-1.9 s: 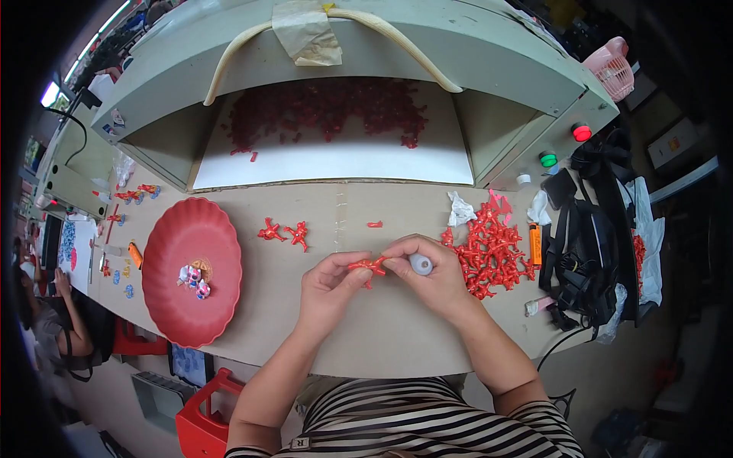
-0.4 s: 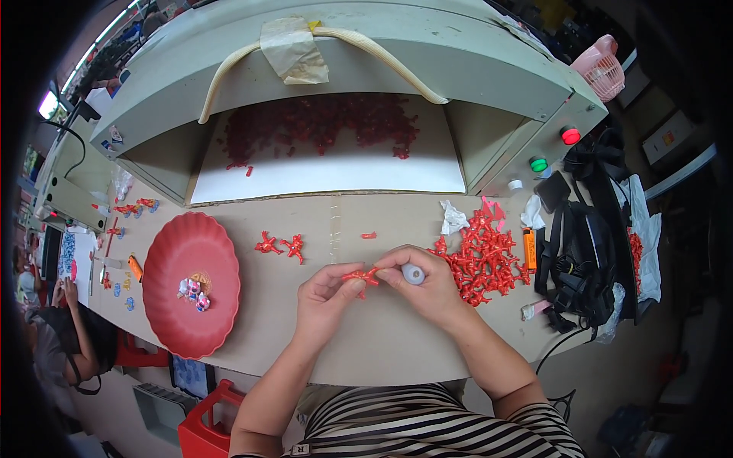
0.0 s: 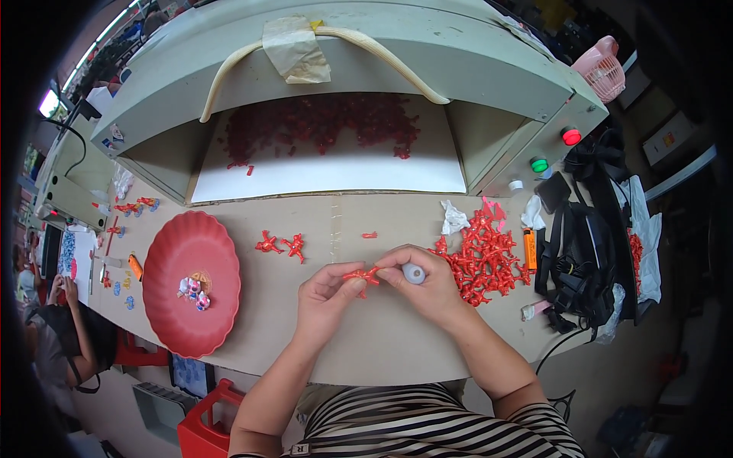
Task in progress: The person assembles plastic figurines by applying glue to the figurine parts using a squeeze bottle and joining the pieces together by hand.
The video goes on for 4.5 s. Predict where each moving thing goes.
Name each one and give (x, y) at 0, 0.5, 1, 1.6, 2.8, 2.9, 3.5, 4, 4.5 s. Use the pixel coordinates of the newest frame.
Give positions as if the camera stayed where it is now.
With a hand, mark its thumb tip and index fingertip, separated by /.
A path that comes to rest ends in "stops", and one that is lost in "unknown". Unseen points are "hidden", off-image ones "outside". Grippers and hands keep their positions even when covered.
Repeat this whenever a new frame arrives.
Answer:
red plastic figurine: (363, 276) (362, 277) (372, 272) (377, 271) (353, 275) (361, 274) (355, 274) (372, 275) (361, 265)
right hand: (385, 277)/(383, 268) (383, 277)/(381, 269) (393, 270)/(394, 263) (398, 269)/(399, 262) (374, 275)/(372, 265) (381, 276)/(379, 266) (380, 273)/(379, 265) (393, 273)/(393, 265) (388, 270)/(386, 253)

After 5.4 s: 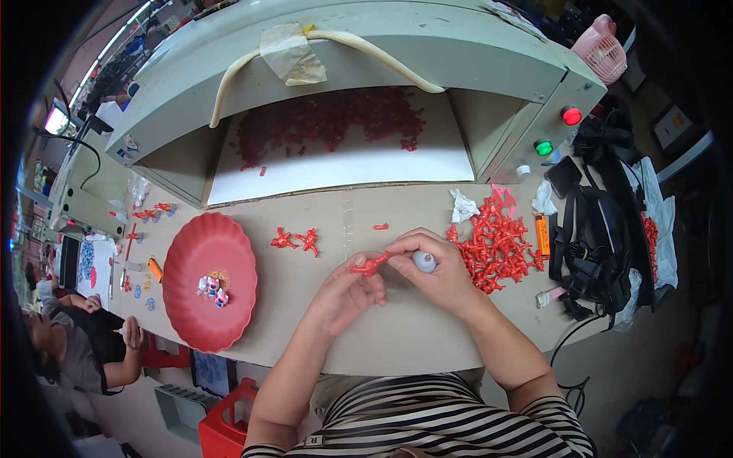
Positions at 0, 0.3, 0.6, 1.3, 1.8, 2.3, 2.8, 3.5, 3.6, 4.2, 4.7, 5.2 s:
translucent glue squeeze bottle: (425, 261) (422, 260) (425, 253) (424, 256) (434, 251) (445, 235) stops
red plastic figurine: (370, 266) (371, 264) (374, 252) (374, 253) (388, 248) (400, 229) (402, 227) stops
left hand: (361, 261)/(382, 260) (359, 259)/(385, 269) (356, 254)/(379, 261) (364, 259)/(374, 261) (378, 256)/(389, 255) (394, 237)/(405, 241) stops
right hand: (396, 263)/(392, 252) (395, 264)/(393, 254) (396, 258)/(394, 254) (396, 262)/(394, 256) (410, 252)/(411, 250) (421, 234)/(423, 230) stops

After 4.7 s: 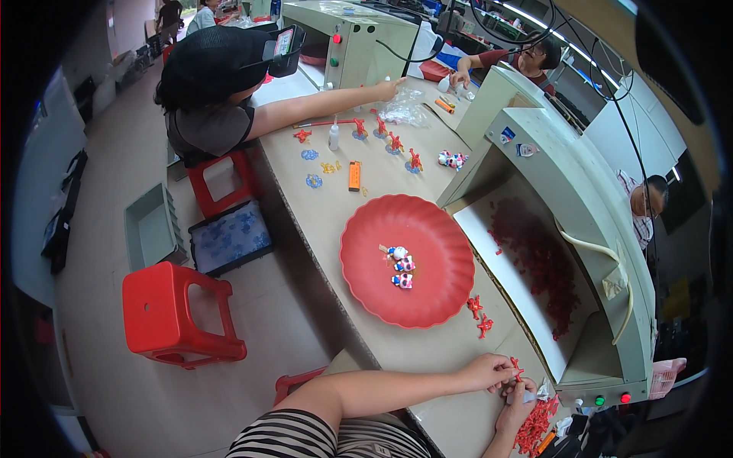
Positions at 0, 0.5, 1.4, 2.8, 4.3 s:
translucent glue squeeze bottle: (529, 396) (529, 396) (528, 396) (531, 396) (512, 396)
red plastic figurine: (517, 370) (517, 370) (516, 370) (519, 369) (490, 371)
right hand: (522, 384)/(521, 383) (523, 382)/(522, 383) (521, 383)/(521, 383) (525, 382)/(523, 382) (503, 385)/(504, 382)

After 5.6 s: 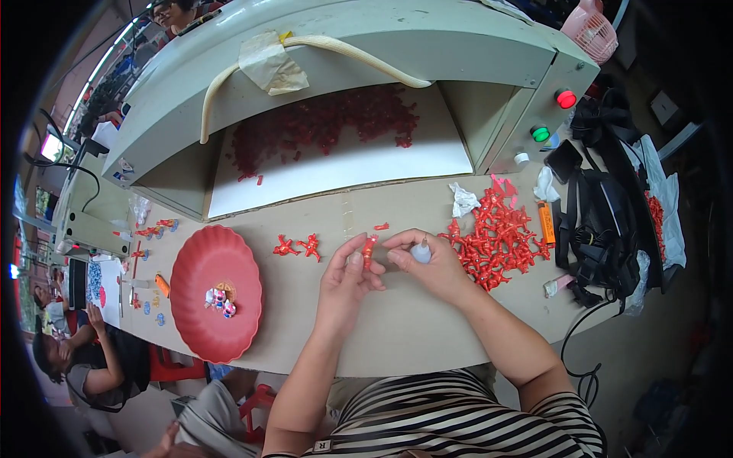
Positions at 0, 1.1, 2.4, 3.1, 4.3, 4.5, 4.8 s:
translucent glue squeeze bottle: (420, 252) (423, 254) (416, 338) (386, 305) (394, 292) stops
red plastic figurine: (369, 252) (377, 260) (442, 253) stops
left hand: (359, 256)/(365, 239) (365, 262)/(380, 257) (430, 260)/(433, 241) (374, 229)/(371, 220) (340, 264)/(335, 250) (335, 266)/(322, 229) (261, 394)/(330, 257)
right hand: (395, 255)/(390, 247) (396, 257)/(394, 249) (387, 352)/(383, 326) (369, 317)/(367, 281) (378, 303)/(383, 271) stops

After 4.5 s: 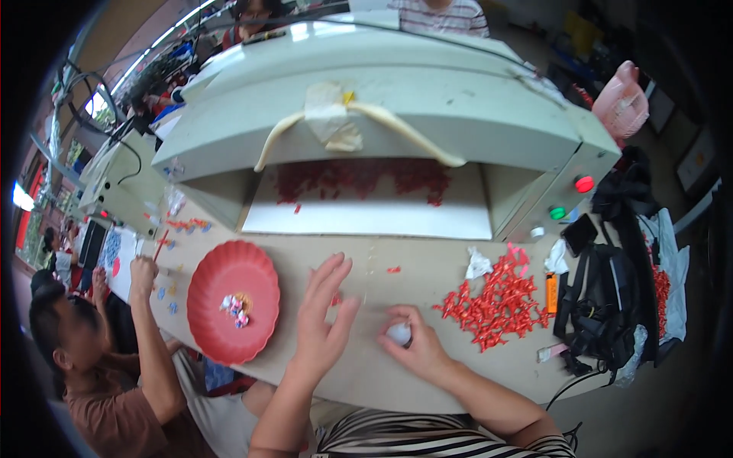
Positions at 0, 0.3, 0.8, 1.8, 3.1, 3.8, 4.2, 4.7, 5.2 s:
translucent glue squeeze bottle: (400, 333) (400, 333) (407, 328) (402, 331) (429, 300) (438, 301) (452, 289) (448, 296) (446, 297)
left hand: (352, 306)/(347, 271) (286, 404)/(360, 308) outside outside (400, 310)/(399, 292) (390, 298)/(399, 285) stops
right hand: (383, 341)/(392, 313) (383, 342)/(393, 313) (385, 340)/(396, 309) (386, 339)/(396, 308) (409, 308)/(414, 295) (428, 311)/(433, 296) (451, 293)/(457, 283) (438, 302)/(451, 292) (436, 303)/(449, 293)

